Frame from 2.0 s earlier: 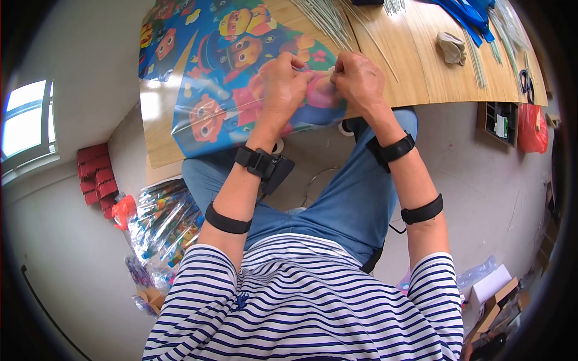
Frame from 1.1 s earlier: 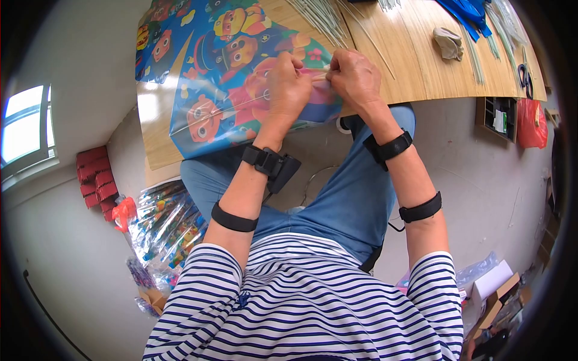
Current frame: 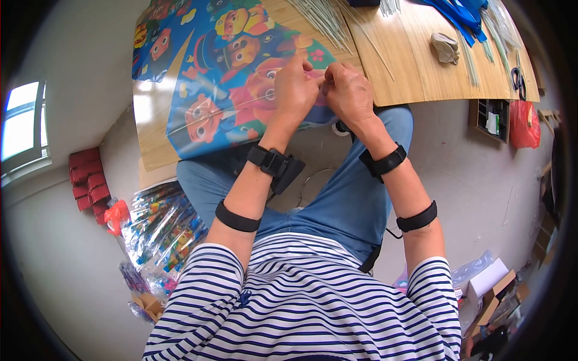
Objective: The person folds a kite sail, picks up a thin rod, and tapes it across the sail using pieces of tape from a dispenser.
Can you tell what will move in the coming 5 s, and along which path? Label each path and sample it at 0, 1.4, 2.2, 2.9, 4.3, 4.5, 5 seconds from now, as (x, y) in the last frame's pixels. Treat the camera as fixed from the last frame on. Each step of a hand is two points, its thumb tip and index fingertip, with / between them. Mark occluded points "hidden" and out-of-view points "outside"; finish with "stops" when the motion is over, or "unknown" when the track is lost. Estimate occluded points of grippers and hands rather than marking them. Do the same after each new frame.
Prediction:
piece of clear tape: (318, 74) (305, 86) (296, 85) (309, 81) (309, 82) (308, 81) (295, 77)
left hand: (317, 80)/(310, 71) (284, 84)/(274, 79) (261, 83)/(261, 75) (288, 87)/(295, 68) (291, 86)/(287, 78) (291, 86)/(288, 78) (284, 86)/(277, 78)
right hand: (329, 81)/(330, 77) (330, 86)/(326, 71) (321, 83)/(324, 73) (325, 83)/(325, 75) (329, 84)/(326, 70) (321, 76)/(322, 63) (312, 77)/(311, 73)

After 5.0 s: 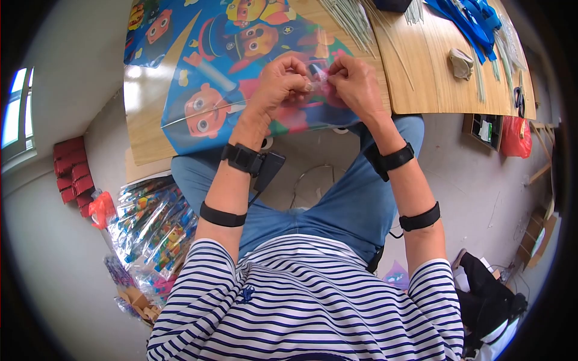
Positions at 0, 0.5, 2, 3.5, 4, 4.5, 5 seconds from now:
piece of clear tape: (318, 75) (315, 77) (324, 82) (323, 83) (326, 80) (329, 80) (330, 77)
left hand: (307, 84)/(300, 74) (300, 82)/(293, 73) (309, 117)/(313, 103) (314, 76)/(319, 67) (320, 85)/(325, 66) (326, 76)/(326, 57) (327, 72)/(325, 59)
right hand: (335, 76)/(333, 73) (336, 75)/(333, 73) (335, 82)/(338, 83) (324, 94)/(330, 80) (330, 91)/(332, 78) (329, 87)/(333, 80) (331, 84)/(333, 82)

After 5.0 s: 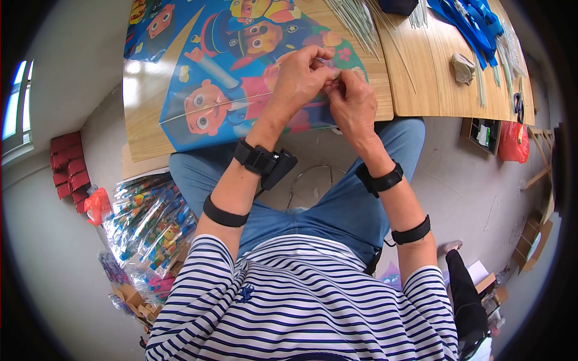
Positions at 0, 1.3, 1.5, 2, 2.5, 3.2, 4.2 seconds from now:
left hand: (332, 72)/(330, 59) (325, 107)/(322, 65) (332, 105)/(333, 61) (330, 106)/(332, 59) (337, 111)/(332, 58) stops
right hand: (335, 84)/(337, 82) (343, 82)/(347, 82) (344, 83)/(347, 82) (343, 82)/(348, 81) (350, 83)/(354, 82) (338, 97)/(344, 79) (323, 123)/(334, 81)

